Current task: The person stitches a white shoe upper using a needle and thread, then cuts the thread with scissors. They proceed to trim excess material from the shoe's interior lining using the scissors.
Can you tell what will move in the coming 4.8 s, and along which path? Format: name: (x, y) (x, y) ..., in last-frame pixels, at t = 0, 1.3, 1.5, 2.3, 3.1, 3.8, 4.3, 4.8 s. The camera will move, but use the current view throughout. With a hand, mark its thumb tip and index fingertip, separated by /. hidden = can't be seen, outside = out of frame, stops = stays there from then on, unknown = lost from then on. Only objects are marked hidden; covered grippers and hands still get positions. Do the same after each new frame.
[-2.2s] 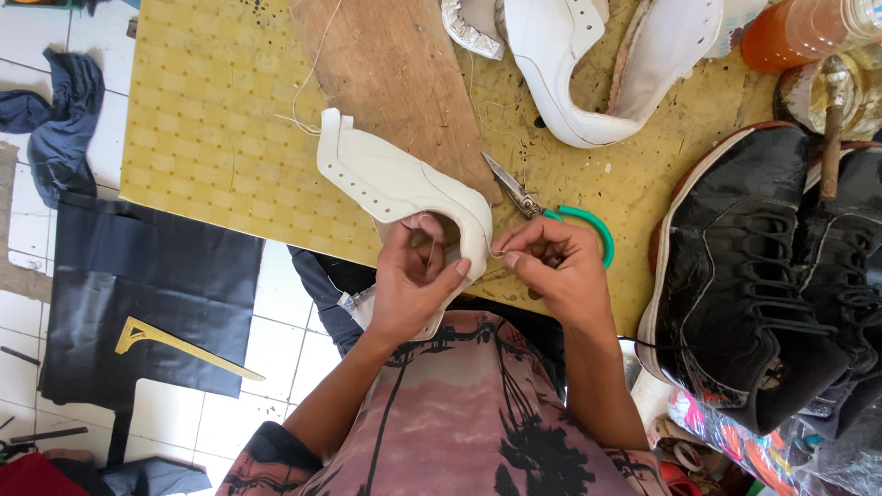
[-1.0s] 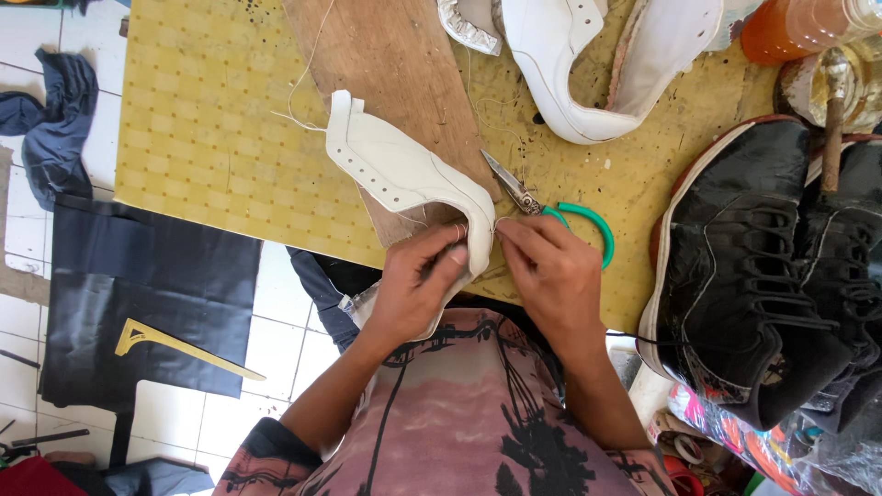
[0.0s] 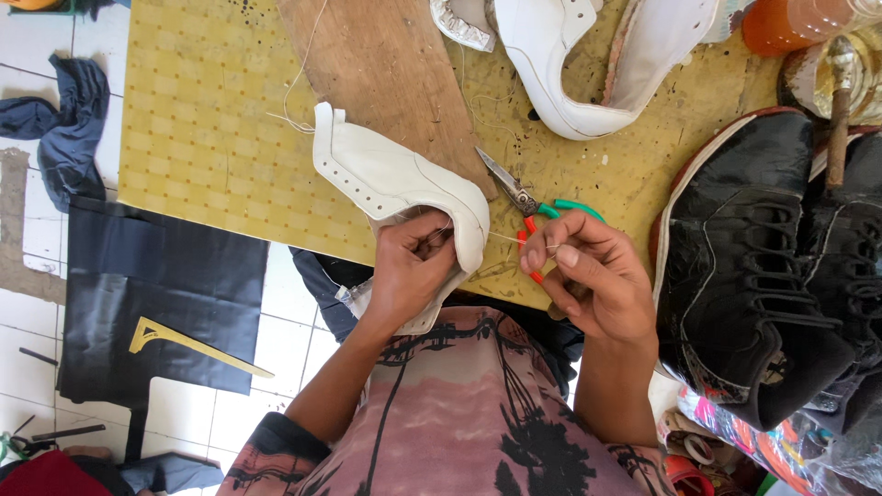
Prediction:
white shoe upper with stitched heel: (418, 186) (413, 238) (396, 247) (426, 253) (432, 266) (418, 235) (417, 223) (428, 210)
scissors with red and green handles: (531, 211) (527, 210) (547, 248) (498, 317) (499, 311) (526, 338) (561, 308) (555, 235)
left hand: (461, 233)/(464, 239) (463, 261)/(476, 213) (416, 267)/(425, 222) (436, 226)/(445, 208) (440, 224)/(438, 221) (440, 233)/(441, 210) (391, 257)/(449, 224) (447, 307)/(442, 270)
right hand: (559, 252)/(552, 249) (546, 260)/(548, 200) (540, 284)/(547, 226) (503, 318)/(467, 324) (508, 305)/(471, 322) (516, 355)/(500, 347) (515, 305)/(533, 274) (487, 280)/(526, 223)

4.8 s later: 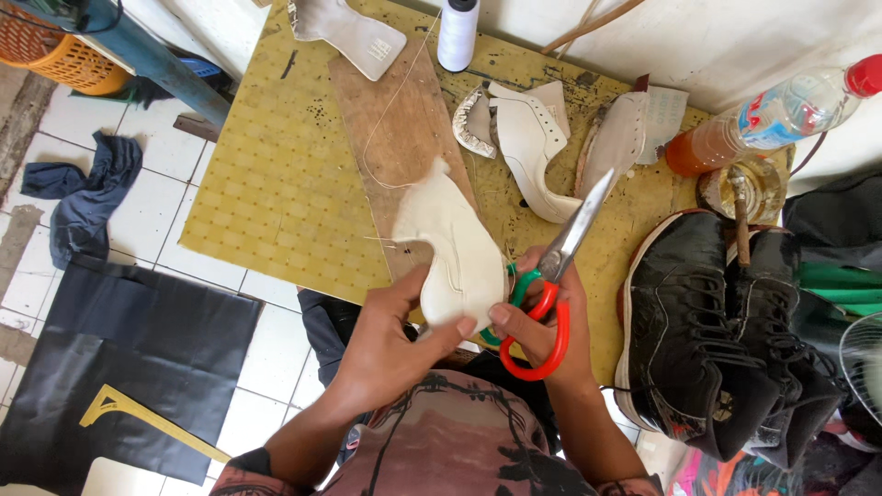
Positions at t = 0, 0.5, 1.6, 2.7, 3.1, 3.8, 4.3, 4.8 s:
white shoe upper with stitched heel: (458, 255) (465, 258) (445, 247) (429, 238) (425, 239) (455, 242) (523, 201) (562, 167)
scissors with red and green handles: (547, 280) (534, 306) (518, 315) (485, 382) (481, 382) (539, 267) (549, 293) (549, 293)
left hand: (474, 319)/(468, 295) (466, 287)/(460, 300) (469, 297)/(467, 288) (419, 297)/(416, 300) (418, 296)/(415, 301) (437, 258)/(437, 220) (501, 204)/(509, 191) (514, 222)/(532, 165)
right hand: (497, 312)/(526, 272) (482, 326)/(518, 295) (474, 317)/(507, 281) (508, 388)/(452, 403) (503, 390)/(452, 404) (535, 291)/(549, 262) (519, 286)/(579, 225) (529, 220)/(595, 186)

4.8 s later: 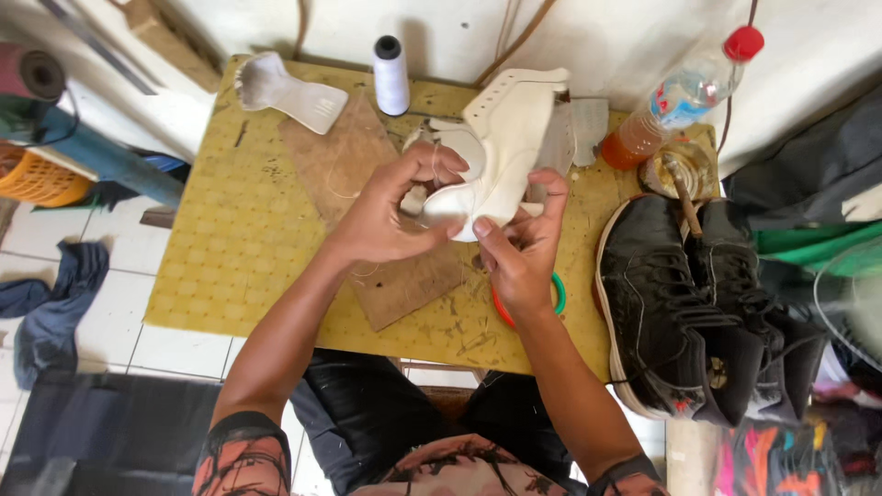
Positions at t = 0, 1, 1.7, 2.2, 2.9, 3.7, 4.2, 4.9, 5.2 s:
white shoe upper with stitched heel: (496, 165) (482, 189) (466, 205) (466, 204) (461, 222) (492, 204) (491, 204) (493, 223) (496, 224)
left hand: (462, 221)/(464, 163) (457, 218)/(466, 172) (450, 219)/(449, 178) (453, 228)/(455, 191) (457, 241)/(487, 210) (470, 244)/(485, 201) (469, 251)/(490, 212) (472, 265)/(493, 197) (476, 267)/(491, 197)
right hand: (481, 223)/(534, 181) (478, 230)/(505, 191) (501, 225)/(505, 204) (477, 228)/(473, 230) (466, 251)/(460, 250) (483, 250)/(521, 225) (477, 254)/(526, 234) (491, 253)/(530, 233) (489, 255)/(532, 227)

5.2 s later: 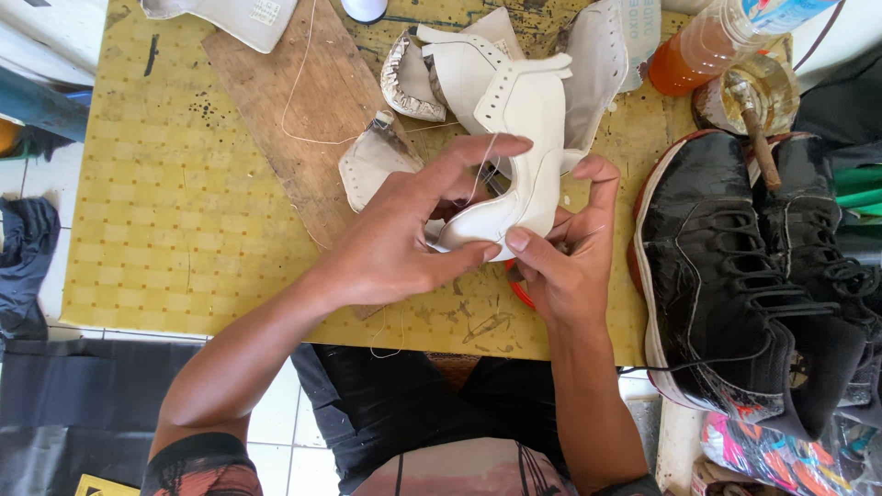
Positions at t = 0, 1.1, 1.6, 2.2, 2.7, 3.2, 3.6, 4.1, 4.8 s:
white shoe upper with stitched heel: (524, 186) (539, 193) (546, 188) (546, 192) (537, 207) (539, 233) (550, 246) (557, 249) (554, 242)
left hand: (495, 250)/(522, 148) (496, 225)/(508, 125) (494, 242)/(522, 151) (492, 269)/(532, 169) (484, 205)/(507, 186) (288, 69)/(327, 125) (230, 102)/(199, 77) (417, 277)/(423, 295) (432, 317)/(429, 302)
right hand: (512, 230)/(572, 187) (513, 240)/(577, 177) (524, 230)/(583, 166) (525, 229)/(588, 167) (550, 208)/(585, 156) (592, 182)/(592, 150) (607, 187)/(595, 178) (612, 194)/(602, 197) (606, 231)/(607, 149)

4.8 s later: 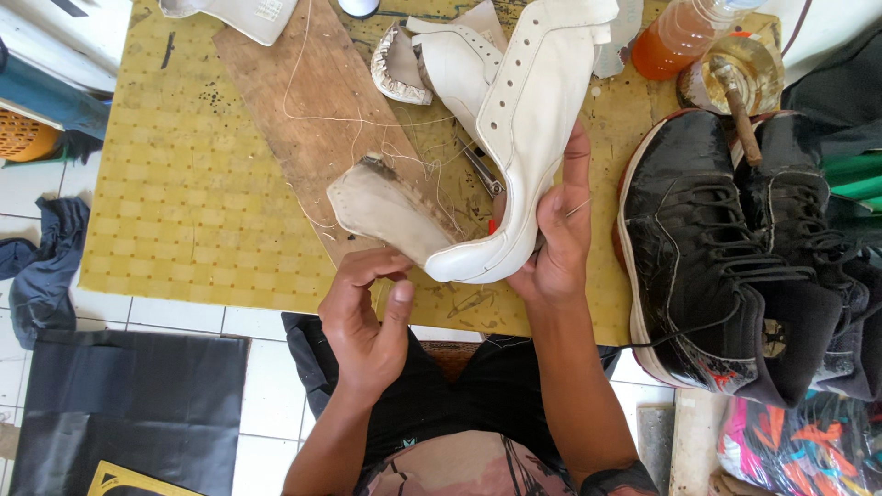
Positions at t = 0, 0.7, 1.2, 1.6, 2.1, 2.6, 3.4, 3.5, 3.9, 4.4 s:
white shoe upper with stitched heel: (513, 200) (494, 199) (371, 168) (291, 207) stops
white shoe upper with frayed lining: (466, 90) (466, 90) (466, 90) (466, 90) (527, 122) (514, 108) (426, 237) (426, 243) (421, 280) (437, 312)
scissors with red and green handles: (496, 197) (496, 197) (496, 197) (496, 197) (496, 197) (496, 197) (517, 237) (517, 251) (551, 422) (520, 449)
short brown wooden stick: hidden hidden (584, 451) (583, 450) (603, 449) hidden hidden hidden hidden hidden
left hand: (404, 277)/(402, 263) (417, 260)/(434, 237) (313, 206)/(328, 169) (435, 182)/(438, 119) (492, 126)/(497, 122) (490, 111)/(426, 118) (429, 283)/(413, 279) (425, 290)/(413, 283) (420, 332)/(411, 324) (433, 373)/(436, 365)
right hand: (566, 191)/(572, 119) (523, 333)/(546, 274) outside outside (604, 484)/outside (587, 333)/(586, 320) (519, 267)/(517, 201) (513, 276)/(514, 205) (549, 392)/(503, 407) outside/(469, 456)

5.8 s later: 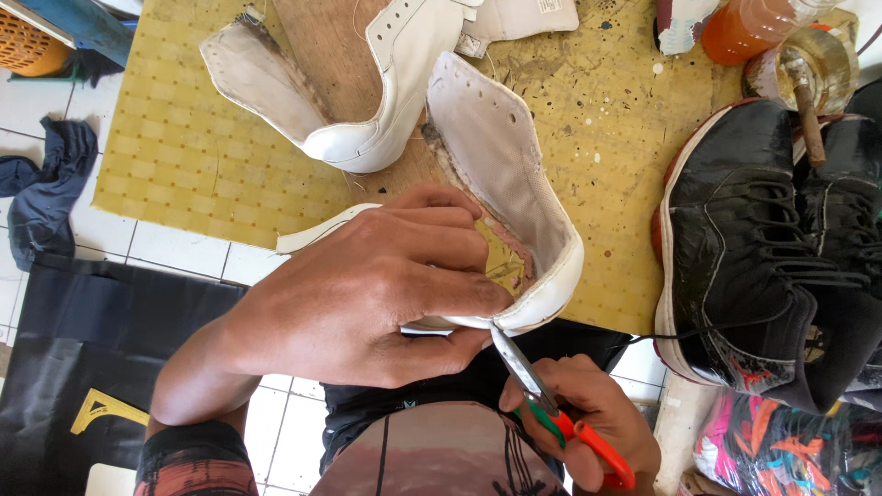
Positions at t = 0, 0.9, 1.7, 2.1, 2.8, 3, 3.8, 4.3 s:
white shoe upper with frayed lining: (531, 255) (536, 257) (535, 255) (530, 249) (507, 291) stops
left hand: (502, 330)/(497, 318) (506, 332)/(502, 319) (501, 334)/(499, 320) (496, 329)/(493, 315) (479, 358)/(469, 345) (481, 368)/(472, 347) (475, 364)/(460, 353) (468, 361)/(453, 348)
right hand: (585, 466)/(504, 414) (618, 464)/(507, 433) (612, 461)/(502, 426) (585, 461)/(505, 423) (619, 460)/(512, 432) (626, 459)/(514, 437) (628, 462)/(517, 440) (602, 461)/(513, 437)

